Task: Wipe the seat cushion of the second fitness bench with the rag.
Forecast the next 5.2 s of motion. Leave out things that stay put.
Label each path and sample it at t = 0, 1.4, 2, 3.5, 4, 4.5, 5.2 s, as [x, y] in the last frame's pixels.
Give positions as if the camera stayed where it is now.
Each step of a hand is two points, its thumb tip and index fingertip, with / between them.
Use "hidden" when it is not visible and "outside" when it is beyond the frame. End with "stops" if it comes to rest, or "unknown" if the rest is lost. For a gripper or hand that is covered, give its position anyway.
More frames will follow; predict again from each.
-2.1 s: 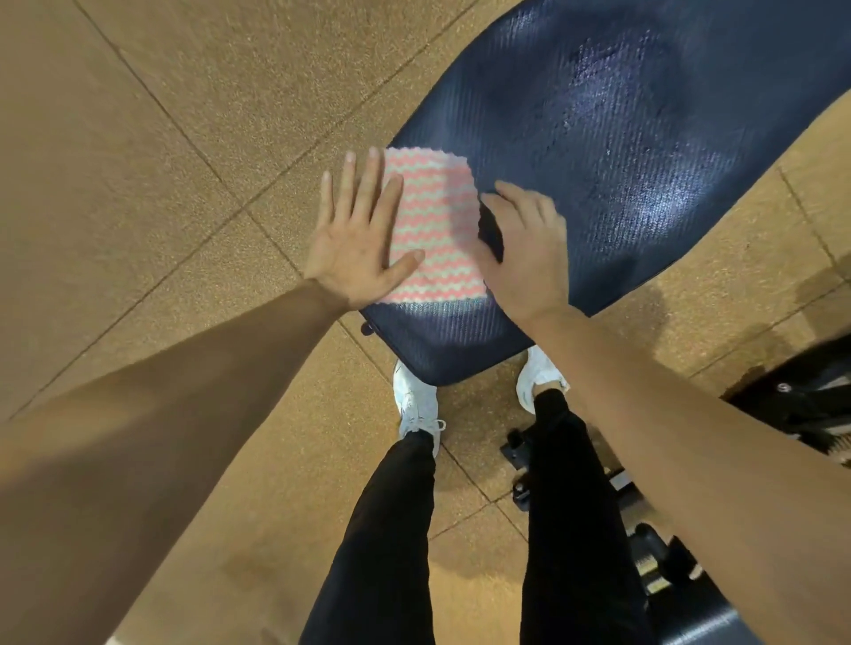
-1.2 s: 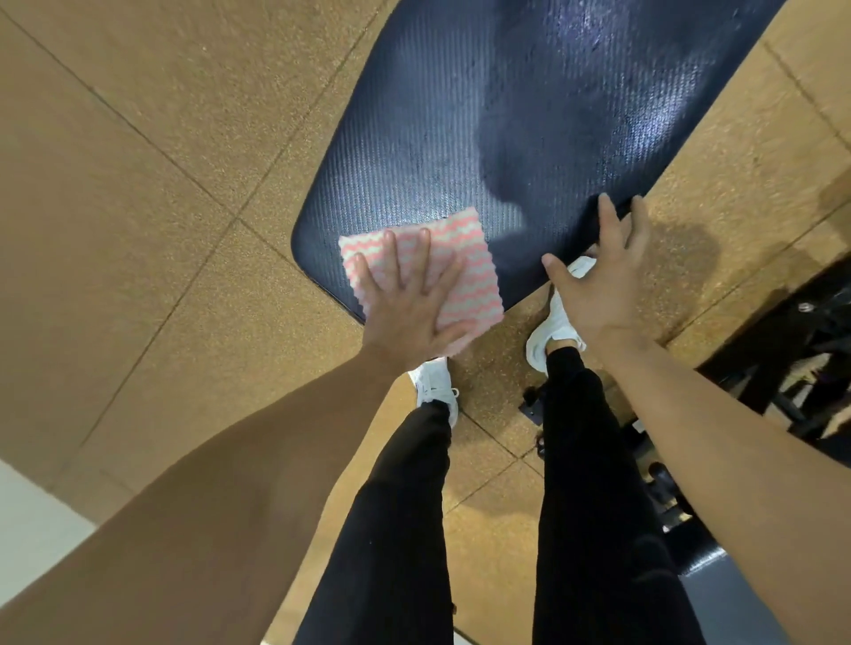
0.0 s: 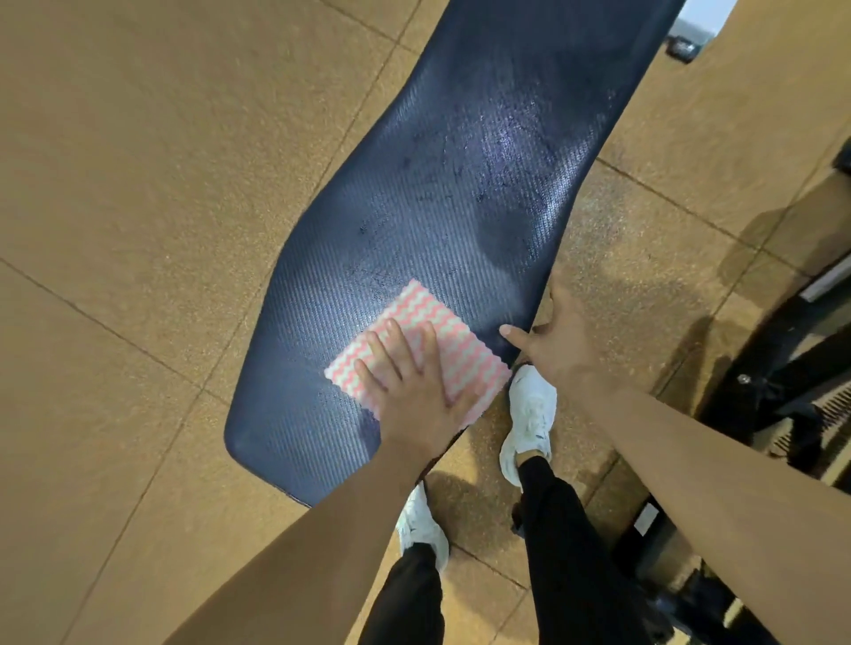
pink and white zigzag rag: [418, 368] [427, 293] [368, 239] [450, 163] [472, 161] [485, 120] [486, 45]
left hand: [473, 380]/[418, 330] [479, 278]/[405, 254] [418, 210]/[335, 189] [505, 172]/[445, 129] [525, 152]/[452, 118] [544, 114]/[469, 83] [525, 23]/outside
right hand: [499, 328]/[552, 260] [534, 270]/[552, 210] [530, 240]/[552, 156] [560, 204]/[582, 150] [604, 121]/[634, 64] [611, 115]/[632, 65] [638, 63]/outside

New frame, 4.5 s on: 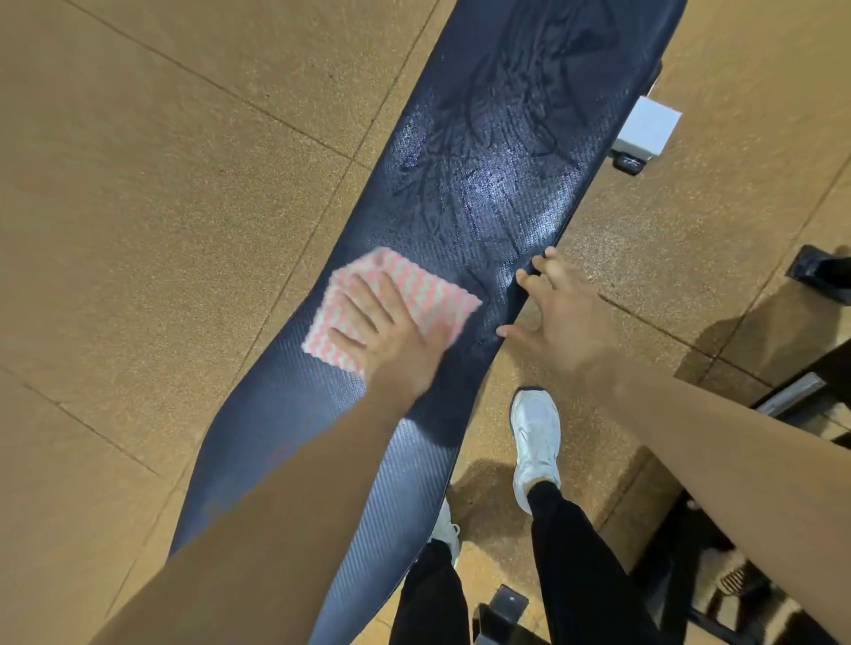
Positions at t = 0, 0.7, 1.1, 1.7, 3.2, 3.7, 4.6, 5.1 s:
pink and white zigzag rag: [388, 319] [387, 249] [413, 225] [468, 304] [471, 203] [453, 116] [498, 90] [492, 59]
left hand: [443, 314]/[374, 281] [420, 234]/[365, 198] [459, 234]/[410, 190] [525, 338]/[503, 290] [522, 207]/[482, 157] [495, 106]/[443, 77] [541, 70]/[494, 35] [548, 68]/[499, 26]
right hand: [501, 326]/[525, 271] [527, 275]/[546, 211] [544, 275]/[548, 213] [555, 269]/[546, 213] [573, 148]/[614, 65] [597, 140]/[608, 83] [633, 67]/[653, 12] [628, 68]/outside

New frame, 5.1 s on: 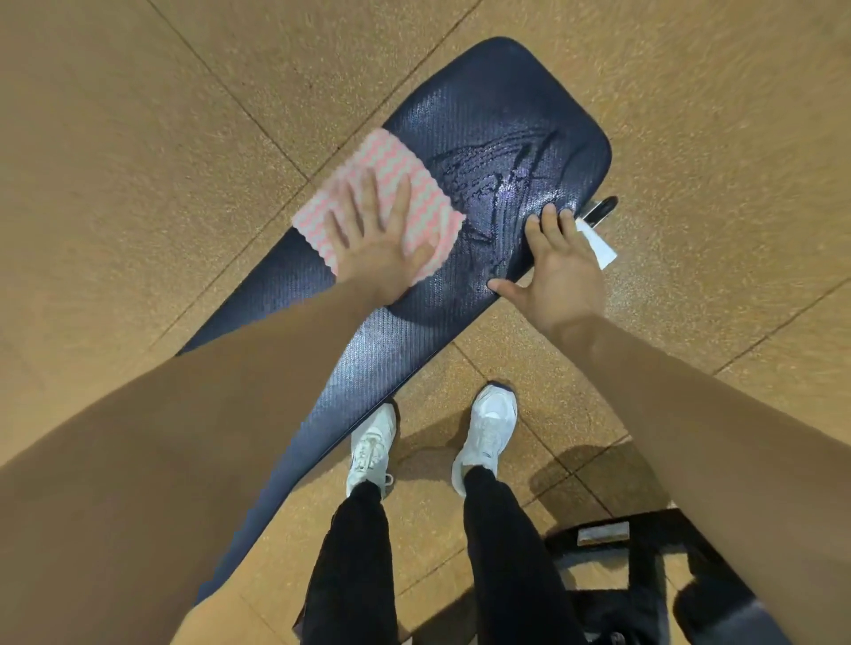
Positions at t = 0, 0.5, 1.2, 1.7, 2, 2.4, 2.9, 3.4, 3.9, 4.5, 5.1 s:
pink and white zigzag rag: [380, 214] [417, 288] [438, 155] [442, 257] [464, 209] [493, 97] [540, 175] [534, 158] [515, 112] [549, 153] [552, 131]
left hand: [430, 240]/[398, 182] [473, 324]/[452, 266] [473, 170]/[451, 110] [485, 303]/[474, 239] [512, 236]/[500, 175] [540, 82]/[509, 25] [593, 221]/[587, 156] [472, 225]/[421, 157] [476, 224]/[443, 159] [560, 197]/[553, 151] [569, 122]/[566, 92]
right hand: [490, 275]/[539, 209] [510, 280]/[540, 212] [511, 277]/[542, 214] [555, 248]/[572, 206] [569, 201]/[609, 141] [576, 202]/[613, 145] [635, 188]/[656, 144] [482, 165]/[499, 103] [476, 101]/[486, 46] [563, 167]/[572, 120] [571, 130]/[587, 87]

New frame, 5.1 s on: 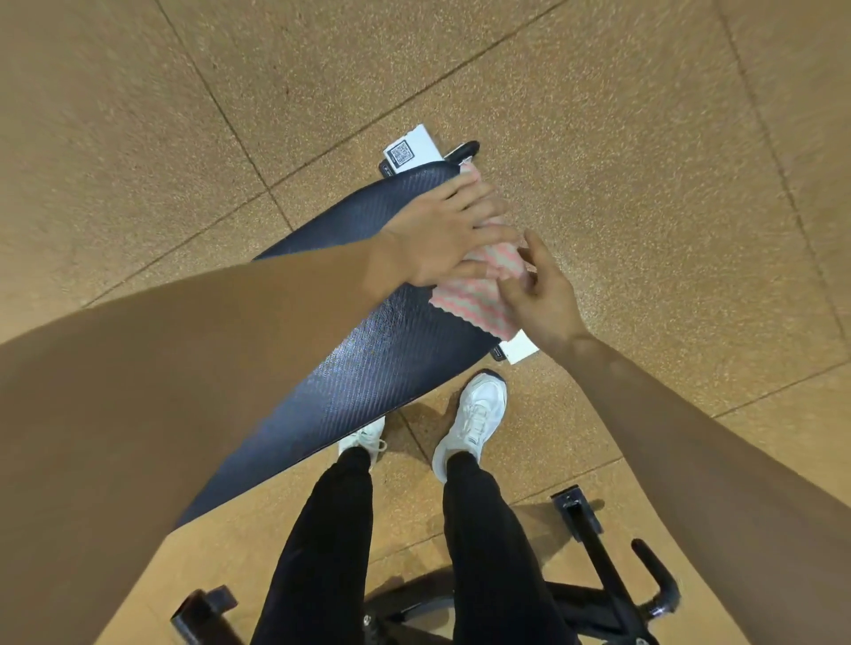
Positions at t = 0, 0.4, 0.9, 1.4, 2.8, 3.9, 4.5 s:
pink and white zigzag rag: [484, 266] [426, 205] [336, 248] [221, 309] [64, 409] outside outside
left hand: [496, 271]/[506, 230] [425, 197]/[409, 169] [326, 257]/[306, 235] [195, 316]/[192, 309] [42, 421]/[59, 384] outside outside
right hand: [499, 274]/[528, 230] [447, 213]/[459, 166] [344, 245]/[345, 202] [221, 307]/[236, 268] [50, 411]/[73, 372] outside outside

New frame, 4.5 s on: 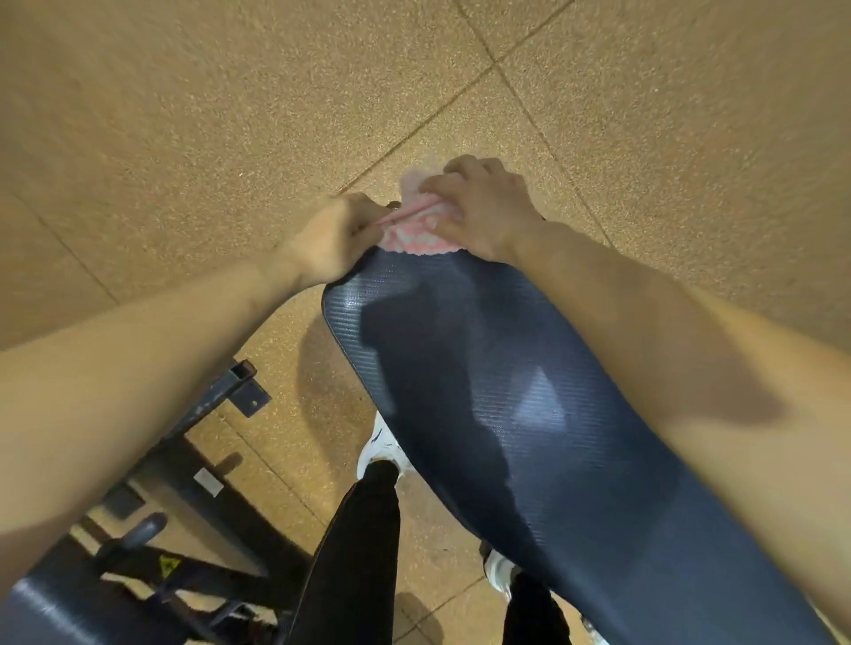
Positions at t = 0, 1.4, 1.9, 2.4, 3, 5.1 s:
pink and white zigzag rag: [419, 221] [368, 333] [406, 419] [426, 453] [436, 459] outside
left hand: [375, 235]/[376, 244] [343, 345]/[328, 320] [389, 393]/[368, 389] [427, 433]/[395, 421] [428, 439]/[419, 435] outside
right hand: [428, 218]/[423, 186] [372, 407]/[358, 361] [403, 505]/[403, 461] [420, 531]/[426, 517] [455, 489]/[437, 473] outside

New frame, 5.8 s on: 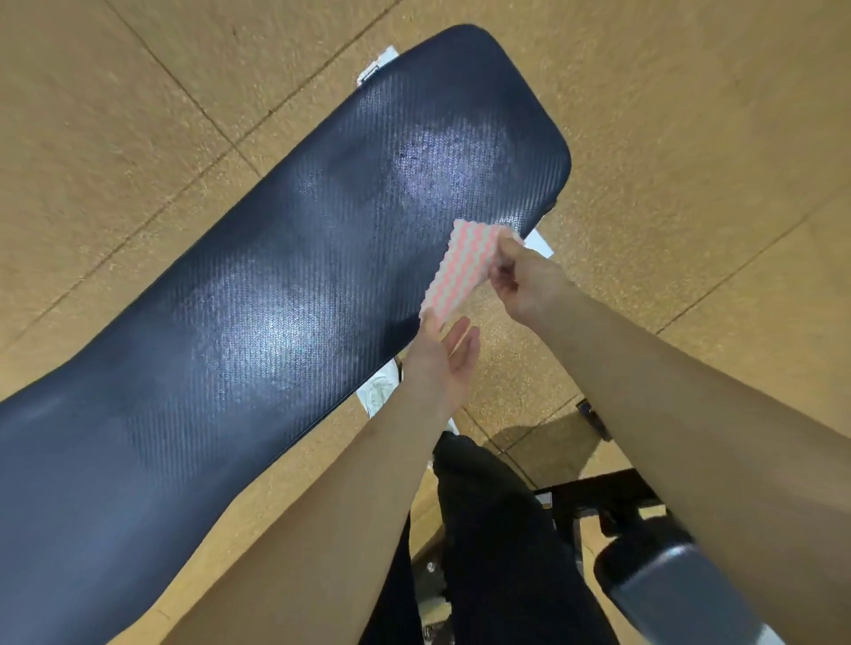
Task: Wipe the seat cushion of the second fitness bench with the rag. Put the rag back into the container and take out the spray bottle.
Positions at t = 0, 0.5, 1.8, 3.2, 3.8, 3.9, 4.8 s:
pink and white zigzag rag: [468, 266] [515, 220] [534, 135] [467, 379] outside outside hidden
left hand: [436, 305]/[452, 318] [489, 263]/[505, 271] [523, 119]/[535, 95] [441, 388]/[451, 380] outside outside unknown
right hand: [493, 238]/[493, 250] [544, 184]/[542, 200] [545, 123]/[546, 108] [501, 366]/[475, 357] outside outside outside

